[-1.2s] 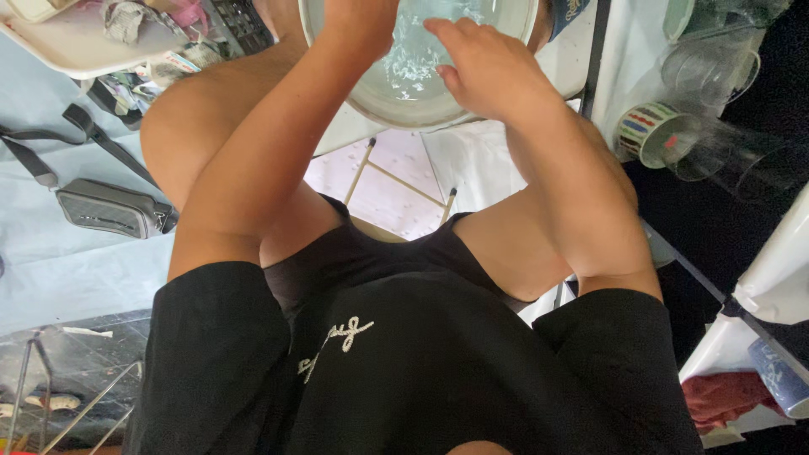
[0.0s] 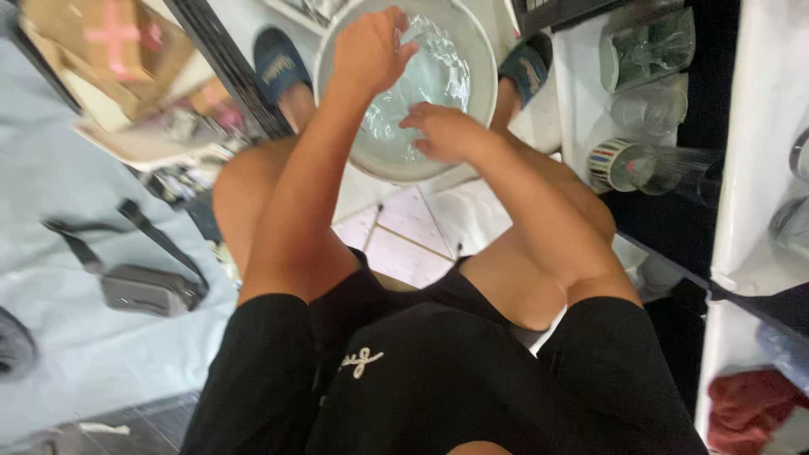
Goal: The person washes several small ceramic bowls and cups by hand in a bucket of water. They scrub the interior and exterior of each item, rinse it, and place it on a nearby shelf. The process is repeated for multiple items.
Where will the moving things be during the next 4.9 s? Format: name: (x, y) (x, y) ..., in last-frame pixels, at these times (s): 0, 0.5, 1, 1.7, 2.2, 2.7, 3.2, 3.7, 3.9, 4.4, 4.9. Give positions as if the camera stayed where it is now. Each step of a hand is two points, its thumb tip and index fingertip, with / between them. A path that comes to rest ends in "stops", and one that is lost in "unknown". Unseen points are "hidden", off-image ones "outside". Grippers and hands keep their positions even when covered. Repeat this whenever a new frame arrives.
small clear glass cup: hidden (441, 122) (632, 383) (597, 328) hidden hidden hidden hidden hidden hidden hidden
left hand: (412, 52)/(396, 32) (464, 155)/(467, 127) (634, 413)/(676, 396) (602, 408)/(619, 393) (598, 396)/(611, 387) (600, 396)/(608, 389) (599, 405)/(609, 399) (592, 409)/(601, 395) (603, 452)/(645, 409) outside/(612, 445) (519, 359)/(511, 313)
right hand: (415, 135)/(400, 114) (419, 172)/(429, 131) (586, 365)/(613, 346) (584, 328)/(600, 322) (597, 226)/(603, 226) (597, 280)/(598, 275) (688, 397)/(699, 385) (671, 430)/(667, 431) outside outside/(601, 448) (562, 330)/(555, 325)

